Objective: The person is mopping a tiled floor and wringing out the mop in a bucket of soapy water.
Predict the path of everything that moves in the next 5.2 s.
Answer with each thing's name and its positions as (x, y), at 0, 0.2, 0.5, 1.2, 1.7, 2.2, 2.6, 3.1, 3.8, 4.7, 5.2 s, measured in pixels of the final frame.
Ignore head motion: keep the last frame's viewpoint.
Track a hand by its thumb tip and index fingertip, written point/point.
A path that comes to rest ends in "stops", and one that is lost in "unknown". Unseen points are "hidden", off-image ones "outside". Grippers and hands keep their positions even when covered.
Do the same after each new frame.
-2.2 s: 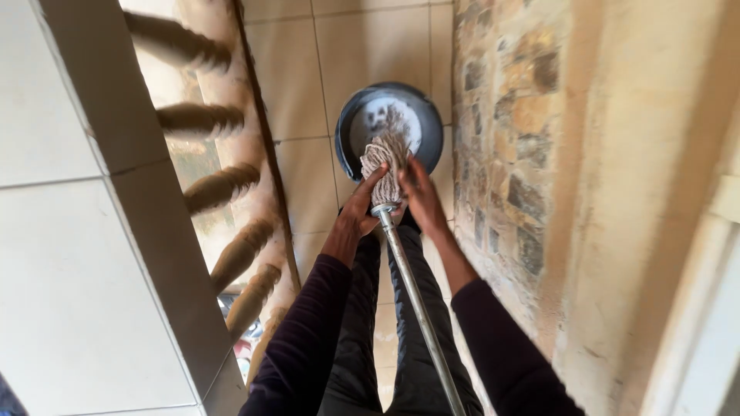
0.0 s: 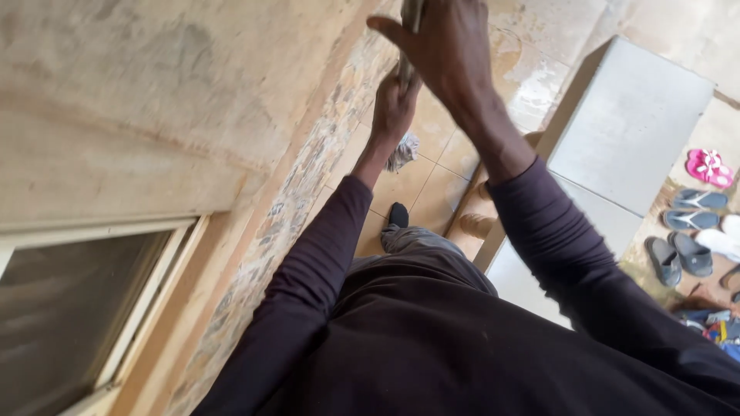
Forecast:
grey string mop with metal handle: (401, 151) (453, 81) (488, 28) outside outside outside outside outside outside outside outside
left hand: (421, 71)/(412, 93) (489, 16)/(465, 38) outside (463, 96)/(476, 93) (504, 21)/(512, 24) outside outside outside outside outside outside
right hand: (386, 17)/(408, 4) outside outside (470, 75)/(468, 85) outside/(514, 5) outside outside outside outside outside outside

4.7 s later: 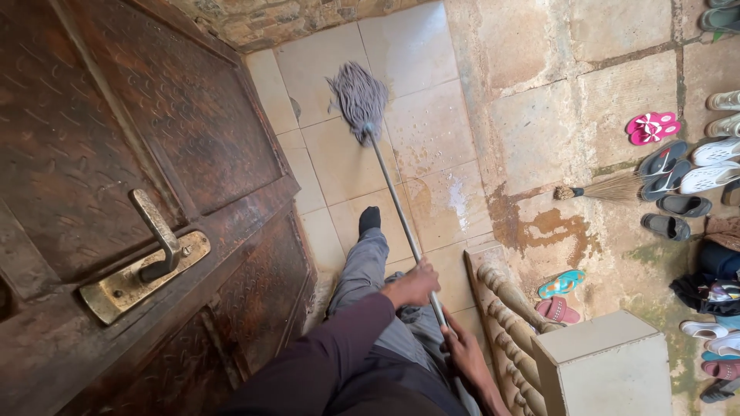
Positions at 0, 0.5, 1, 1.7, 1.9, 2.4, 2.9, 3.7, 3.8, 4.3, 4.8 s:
grey string mop with metal handle: (364, 113) (345, 53) (363, 110) (389, 128) (397, 139) (426, 68) (464, 162) (488, 71) (486, 108) (482, 182) (480, 161)
left hand: (424, 294)/(428, 291) (393, 198)/(393, 197) (419, 277)/(420, 271) (453, 318)/(456, 307) (442, 319)/(450, 312) (450, 194)/(460, 179) (505, 349)/(504, 342) (496, 239)/(498, 234) (506, 292)/(508, 289) (518, 355)/(516, 349) (460, 301)/(458, 290)
right hand: (444, 329)/(445, 310) (399, 230)/(401, 205) (425, 306)/(423, 278) (461, 345)/(464, 319) (454, 341)/(459, 318) (462, 206)/(463, 192) (525, 374)/(523, 353) (523, 263)/(519, 249) (534, 318)/(531, 299) (550, 374)/(544, 355) (492, 322)/(483, 307)

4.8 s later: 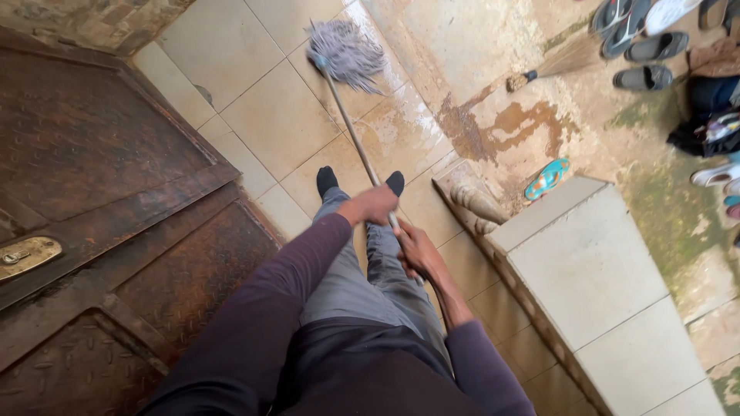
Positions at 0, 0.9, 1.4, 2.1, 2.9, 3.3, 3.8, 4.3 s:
grey string mop with metal handle: (335, 60) (391, 150) (358, 101) (424, 171) (392, 190) (341, 139) (386, 188) (373, 163)
left hand: (388, 222)/(384, 211) (417, 307)/(422, 300) (401, 249)/(402, 246) (431, 309)/(433, 301) (459, 345)/(458, 341) (405, 263)/(407, 259) (460, 360)/(460, 352) (435, 296)/(433, 289)
right hand: (396, 228)/(392, 217) (420, 336)/(431, 311) (413, 276)/(417, 261) (446, 346)/(447, 326) (476, 385)/(481, 364) (424, 298)/(423, 281) (482, 392)/(484, 379) (454, 327)/(450, 317)

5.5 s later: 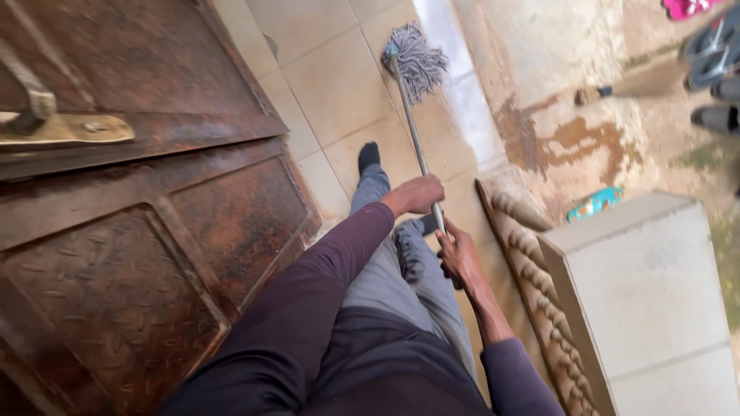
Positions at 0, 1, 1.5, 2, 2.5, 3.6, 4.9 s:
grey string mop with metal handle: (407, 61) (229, 32) (221, 3) outside (289, 37) (317, 80) (327, 202)
left hand: (432, 207)/(432, 202) (344, 171)/(346, 166) (367, 165)/(368, 161) (297, 88)/(302, 87) (412, 201)/(420, 197) (421, 222)/(417, 217) (413, 270)/(416, 269)
right hand: (439, 232)/(442, 216) (352, 178)/(353, 166) (371, 177)/(371, 162) (292, 96)/(297, 97) (428, 221)/(434, 206) (427, 243)/(430, 229) (438, 316)/(435, 300)

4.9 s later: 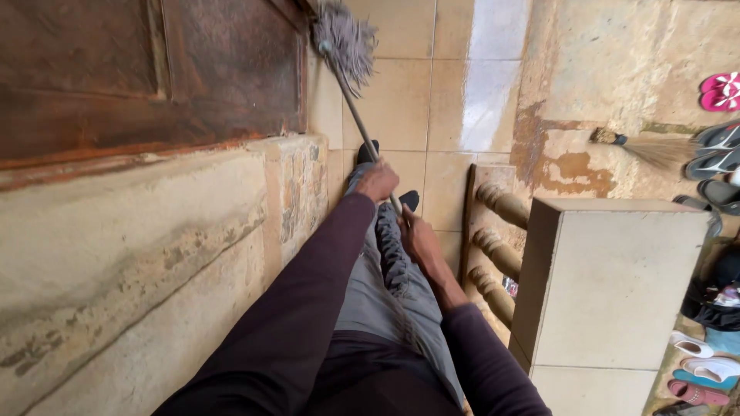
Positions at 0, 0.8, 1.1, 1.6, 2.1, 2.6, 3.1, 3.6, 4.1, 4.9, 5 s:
grey string mop with metal handle: (338, 44) (334, 131) (317, 96) (327, 112) (327, 132) (349, 167) (370, 259) (377, 255) (432, 240) (458, 275) (460, 268)
left hand: (387, 184)/(389, 185) (403, 293)/(404, 288) (374, 222)/(373, 223) (409, 276)/(411, 278) (383, 280)/(382, 277) (415, 311)/(415, 309) (423, 375)/(422, 370) (447, 394)/(445, 392) (444, 359)/(447, 359) outside outside
right hand: (400, 217)/(403, 207) (418, 329)/(421, 312) (381, 260)/(385, 246) (409, 326)/(415, 302) (384, 318)/(387, 302) (422, 374)/(423, 348) outside/(437, 406) outside outside/(455, 403) outside outside

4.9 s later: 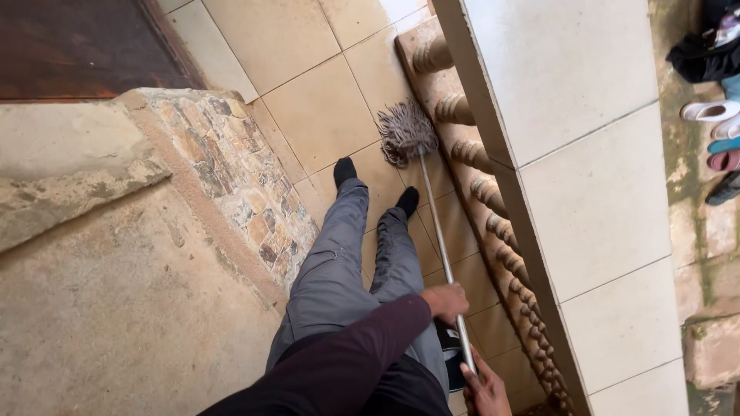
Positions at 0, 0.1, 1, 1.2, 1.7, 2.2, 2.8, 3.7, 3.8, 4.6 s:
grey string mop with metal handle: (410, 136) (406, 126) (428, 175) (459, 214) (394, 170) (317, 205) (290, 196) (289, 211) (266, 195) (380, 261)
left hand: (450, 319)/(451, 316) (444, 306)/(444, 301) (479, 350)/(474, 348) (501, 371)/(503, 368) (452, 275)/(457, 268) (438, 293)/(437, 285) (381, 270)/(383, 267) (377, 307)/(378, 301) (342, 260)/(344, 259) (482, 398)/(482, 395)
right hand: (462, 364)/(468, 345) (454, 350)/(459, 330) (499, 401)/(500, 385) outside/(531, 406) (477, 330)/(476, 312) (474, 347)/(468, 326) (400, 322)/(400, 300) (397, 352)/(393, 336) (356, 309)/(353, 299) outside

